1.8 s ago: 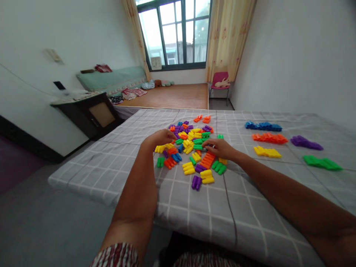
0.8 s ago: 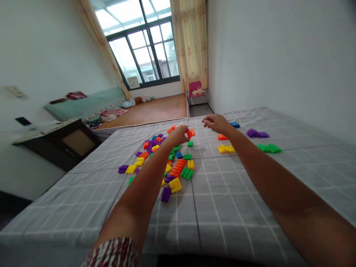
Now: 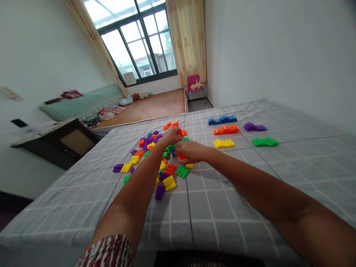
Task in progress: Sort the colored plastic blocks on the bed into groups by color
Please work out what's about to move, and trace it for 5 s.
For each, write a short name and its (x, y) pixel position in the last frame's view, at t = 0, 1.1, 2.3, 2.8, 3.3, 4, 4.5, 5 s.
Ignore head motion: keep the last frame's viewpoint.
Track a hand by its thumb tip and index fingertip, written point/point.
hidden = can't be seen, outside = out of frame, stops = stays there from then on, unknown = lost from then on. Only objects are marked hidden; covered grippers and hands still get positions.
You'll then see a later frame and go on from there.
orange plastic block: (183, 133) (209, 132) stops
orange plastic block: (182, 156) (230, 114) (214, 137) stops
left hand: (181, 139)/(181, 135) (206, 136)/(206, 128) (160, 150)/(164, 148) (161, 151)/(164, 149) stops
right hand: (181, 160)/(178, 155) (225, 115)/(226, 112) (211, 133)/(210, 133) (235, 126)/(234, 123) (234, 132)/(236, 123) (227, 131)/(225, 126) (222, 132)/(220, 128) (216, 131)/(216, 128)

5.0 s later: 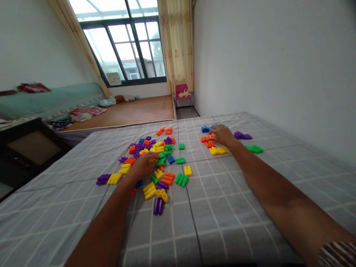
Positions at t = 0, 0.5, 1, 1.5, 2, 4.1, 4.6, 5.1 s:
orange plastic block: (169, 131) (169, 131) (169, 131) (169, 131) (169, 131) (169, 131) (167, 133) (186, 156)
left hand: (157, 161)/(161, 158) (157, 161)/(161, 158) (157, 161)/(161, 158) (157, 161)/(161, 159) (157, 161)/(161, 159) (151, 161)/(156, 159) (152, 160)/(154, 161) unknown
right hand: (210, 139)/(210, 135) (207, 139)/(206, 138) (213, 146)/(211, 144) (219, 134)/(218, 133) (226, 139)/(227, 134) (166, 131)/(165, 131) (168, 137)/(164, 133) (186, 157)/(182, 155)

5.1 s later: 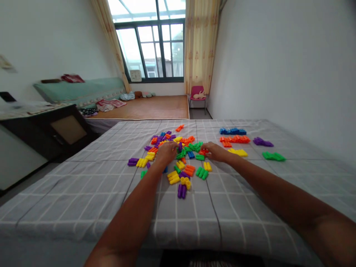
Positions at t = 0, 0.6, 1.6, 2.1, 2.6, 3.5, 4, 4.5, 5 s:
orange plastic block: (204, 152) (211, 147) (231, 138) hidden hidden hidden hidden hidden hidden
orange plastic block: (180, 128) (180, 128) (180, 128) (180, 128) (178, 130) (230, 128) (233, 137) (234, 141) (235, 144)
right hand: (205, 153)/(201, 151) (212, 150)/(209, 148) (230, 140)/(227, 133) (201, 136)/(197, 132) (177, 131)/(177, 128) (227, 131)/(227, 129) (233, 142)/(229, 138) unknown

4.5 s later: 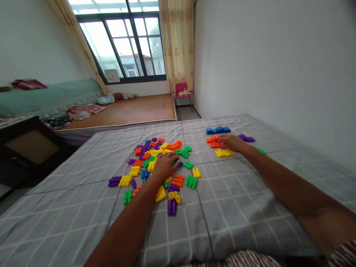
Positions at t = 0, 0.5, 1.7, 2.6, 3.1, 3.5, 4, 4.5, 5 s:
orange plastic block: (179, 143) (179, 144) (192, 141) (223, 141) (223, 143) hidden hidden hidden hidden
left hand: (180, 162)/(180, 159) (165, 158)/(170, 156) (164, 158)/(167, 156) (164, 157)/(167, 156) (164, 157)/(167, 156) (164, 152)/(167, 150) (172, 149)/(178, 145) (176, 153)/(176, 151) (179, 151)/(180, 144)

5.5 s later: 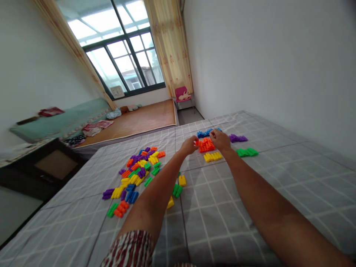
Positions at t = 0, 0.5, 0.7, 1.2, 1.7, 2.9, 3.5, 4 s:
orange plastic block: (161, 154) (161, 154) (161, 154) (161, 154) (161, 156) (221, 144) (217, 147) (211, 150)
left hand: (197, 148)/(199, 142) (201, 150)/(202, 144) (202, 151)/(202, 144) (151, 157)/(153, 155) (136, 171)/(140, 169) (136, 172)/(139, 170) (131, 170)/(136, 167) (133, 176)/(136, 171)
right hand: (212, 134)/(211, 135) (211, 133)/(211, 134) (211, 133)/(210, 134) (187, 151)/(187, 151) (167, 160)/(165, 158) (223, 149)/(222, 146) (218, 145)/(221, 145) (180, 172)/(182, 172)

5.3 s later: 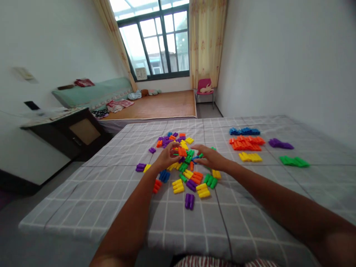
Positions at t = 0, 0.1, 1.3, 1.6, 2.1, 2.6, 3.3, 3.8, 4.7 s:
orange plastic block: (182, 152) (185, 154) (261, 143) (258, 142) hidden hidden hidden hidden hidden
yellow plastic block: hidden hidden (168, 162) (168, 162) (168, 163) (178, 153) (245, 149) (263, 156) (262, 158)
left hand: (181, 158)/(179, 147) (184, 160)/(183, 149) (168, 151)/(168, 148) (156, 151)/(156, 150) (169, 166)/(170, 160) (178, 163)/(180, 148) (182, 160)/(182, 155) (181, 161)/(181, 158) (173, 158)/(176, 156)
right hand: (195, 160)/(190, 151) (191, 162)/(185, 150) (258, 148)/(254, 142) (257, 141)/(257, 139) (210, 161)/(207, 160) (185, 165)/(177, 158) (248, 150)/(242, 142) (266, 159)/(262, 153) (217, 162)/(213, 151)

